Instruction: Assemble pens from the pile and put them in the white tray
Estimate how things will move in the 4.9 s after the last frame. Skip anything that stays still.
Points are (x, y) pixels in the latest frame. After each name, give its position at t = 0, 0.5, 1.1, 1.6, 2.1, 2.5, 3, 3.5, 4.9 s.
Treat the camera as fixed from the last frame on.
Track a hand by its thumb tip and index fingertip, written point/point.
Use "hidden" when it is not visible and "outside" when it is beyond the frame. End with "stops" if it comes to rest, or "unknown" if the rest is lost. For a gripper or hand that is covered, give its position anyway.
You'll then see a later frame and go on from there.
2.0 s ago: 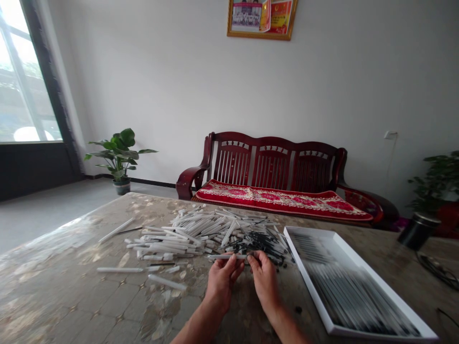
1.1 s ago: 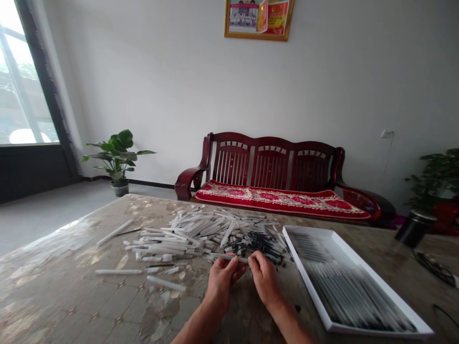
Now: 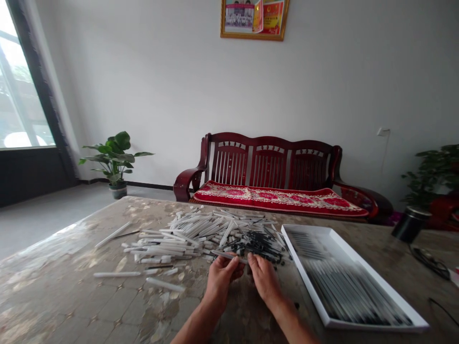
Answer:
translucent white pen barrel: (230, 256) (249, 240) (249, 246) (242, 250) (243, 252) (239, 258) (246, 258) (356, 284) hidden
left hand: (241, 257)/(235, 257) (232, 261)/(232, 259) (220, 265)/(223, 263) (224, 251)/(220, 249) (228, 255)/(225, 250) (227, 258)/(225, 254) (233, 255)/(230, 243) (223, 246)/(221, 240) (189, 246)/(190, 240)
right hand: (249, 253)/(248, 270) (257, 247)/(253, 255) (259, 252)/(257, 253) (259, 254)/(256, 252) (259, 255)/(254, 253) (255, 259)/(253, 265) (265, 270)/(261, 268) (367, 281)/(366, 291) (229, 233)/(225, 240)

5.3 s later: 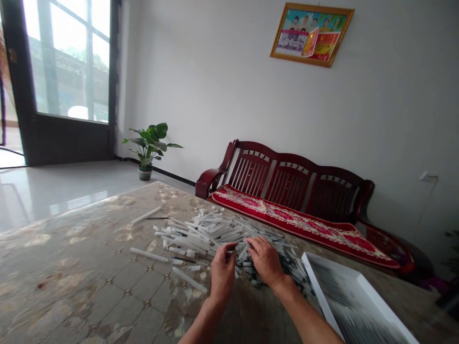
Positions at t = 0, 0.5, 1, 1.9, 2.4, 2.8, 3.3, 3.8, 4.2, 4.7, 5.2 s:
translucent white pen barrel: (235, 245) (231, 246) (235, 252) (235, 254) (230, 254) (239, 257) (239, 259) (242, 264) (243, 265) (239, 265) (243, 268)
thin pen refill: hidden hidden hidden (290, 272) (263, 265) (259, 266) (260, 261) hidden hidden hidden hidden
left hand: (235, 252)/(236, 245) (244, 254)/(245, 257) (253, 259)/(248, 261) (253, 259)/(247, 262) (241, 255)/(241, 257) (250, 257)/(246, 259) (247, 260)/(246, 259) (250, 266)/(250, 264) (250, 266)/(250, 264) (247, 263)/(249, 264) (253, 268)/(251, 271)
right hand: (250, 248)/(243, 241) (285, 269)/(281, 264) (291, 279)/(289, 275) (293, 278)/(289, 277) (274, 270)/(266, 269) (274, 271)/(264, 269) (287, 264)/(280, 254) (340, 342)/(319, 335) (327, 337)/(311, 323) (278, 269)/(280, 262) (282, 258)/(281, 255)

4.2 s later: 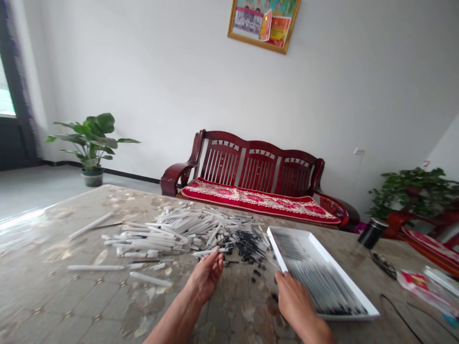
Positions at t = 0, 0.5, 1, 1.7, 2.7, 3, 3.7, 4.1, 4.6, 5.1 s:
translucent white pen barrel: (211, 251) (207, 252) (211, 254) (220, 258) (222, 256) (220, 256) (221, 258) (222, 259) (224, 259) (227, 259)
small black pen tip: hidden (248, 248) (248, 241) (239, 263) (237, 266) (237, 265) hidden hidden hidden hidden
left hand: (218, 251)/(217, 249) (215, 249)/(216, 250) (221, 252)/(219, 255) (228, 260)/(225, 258) (237, 262)/(230, 261) (235, 260)/(228, 259) (237, 259)/(230, 259) (237, 259)/(230, 260) (238, 261)/(231, 263) (238, 265)/(233, 264)
right hand: (284, 288)/(273, 282) (245, 247)/(247, 241) (246, 237)/(247, 234) (240, 265)/(240, 254) (243, 272)/(234, 255) (241, 266)/(240, 266) (243, 259)/(240, 271) (242, 260)/(240, 269) (243, 259)/(239, 274) (243, 261)/(239, 276)

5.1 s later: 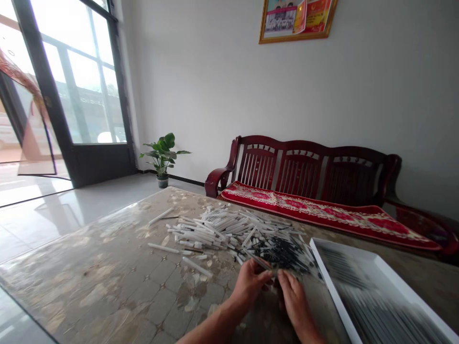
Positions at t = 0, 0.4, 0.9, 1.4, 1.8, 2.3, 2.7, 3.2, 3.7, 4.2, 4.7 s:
translucent white pen barrel: (263, 264) (267, 261) (269, 259) (267, 259) (268, 260) (270, 262) (274, 270) (394, 319) hidden hidden hidden
left hand: (275, 272)/(269, 270) (211, 255)/(217, 250) (207, 254)/(212, 251) (246, 246)/(242, 243) (247, 248)/(244, 246) (254, 251)/(249, 249) (261, 258)/(257, 254) (232, 238)/(235, 238) (223, 236)/(222, 232) (209, 227)/(207, 224) (197, 223)/(200, 220)
right hand: (280, 269)/(276, 285) (282, 271)/(278, 276) (284, 270)/(280, 272) (288, 271)/(284, 267) (288, 271)/(284, 268) (287, 275)/(281, 268) (289, 280)/(286, 285) (382, 300)/(394, 318) (425, 331)/outside (273, 264)/(268, 265) (273, 267)/(267, 268)

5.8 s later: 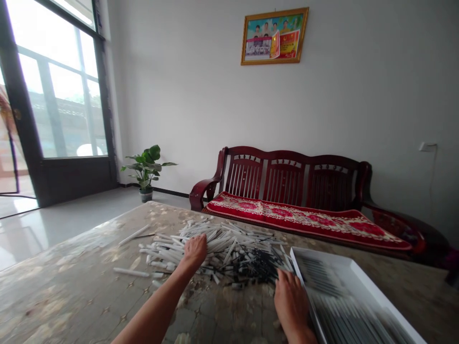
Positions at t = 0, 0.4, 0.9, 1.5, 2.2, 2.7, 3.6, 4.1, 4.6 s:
translucent white pen barrel: (209, 236) (216, 231) (214, 252) (214, 260) (214, 261) (218, 266) (230, 272) (225, 269) (229, 272)
thin pen refill: hidden hidden (267, 273) (250, 281) (249, 280) (242, 280) hidden hidden hidden
small black pen tip: hidden hidden hidden hidden hidden hidden hidden (280, 285) (258, 277)
left hand: (205, 245)/(207, 247) (217, 238)/(218, 241) (222, 259)/(223, 256) (217, 260)/(217, 259) (216, 260)/(216, 259) (233, 263)/(229, 269) (235, 271)/(232, 273) (232, 268)/(229, 268) (235, 271)/(232, 270)
right hand: (283, 280)/(275, 271) (284, 282)/(277, 280) (271, 276)/(266, 272) (257, 285)/(252, 283) (257, 285)/(252, 282) (253, 288)/(248, 284) (265, 272)/(263, 276) (284, 286)/(278, 291) (259, 277)/(258, 274)

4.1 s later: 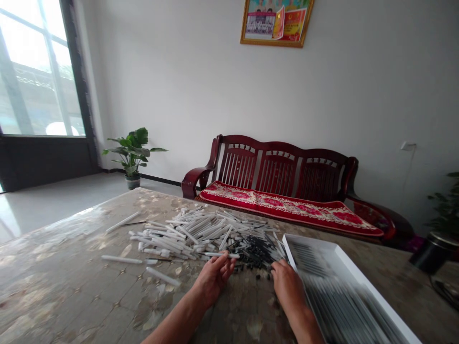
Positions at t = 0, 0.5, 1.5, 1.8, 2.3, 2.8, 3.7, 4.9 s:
translucent white pen barrel: (222, 255) (225, 257) (230, 261) (232, 262) (232, 263) (232, 264) (231, 261) (247, 255)
small black pen tip: (273, 268) (253, 261) (249, 264) hidden hidden hidden hidden hidden
left hand: (228, 254)/(225, 254) (231, 257)/(228, 256) (238, 259)/(233, 259) (240, 262)/(235, 262) (241, 262)/(236, 263) (241, 264)/(237, 264) (243, 262)/(238, 266) (218, 245)/(215, 246)
right hand: (276, 269)/(270, 273) (255, 262)/(253, 259) (250, 265)/(248, 265) (253, 262)/(250, 275) (253, 263)/(250, 274) (251, 265)/(249, 278) (246, 267)/(245, 281) (259, 261)/(256, 259)

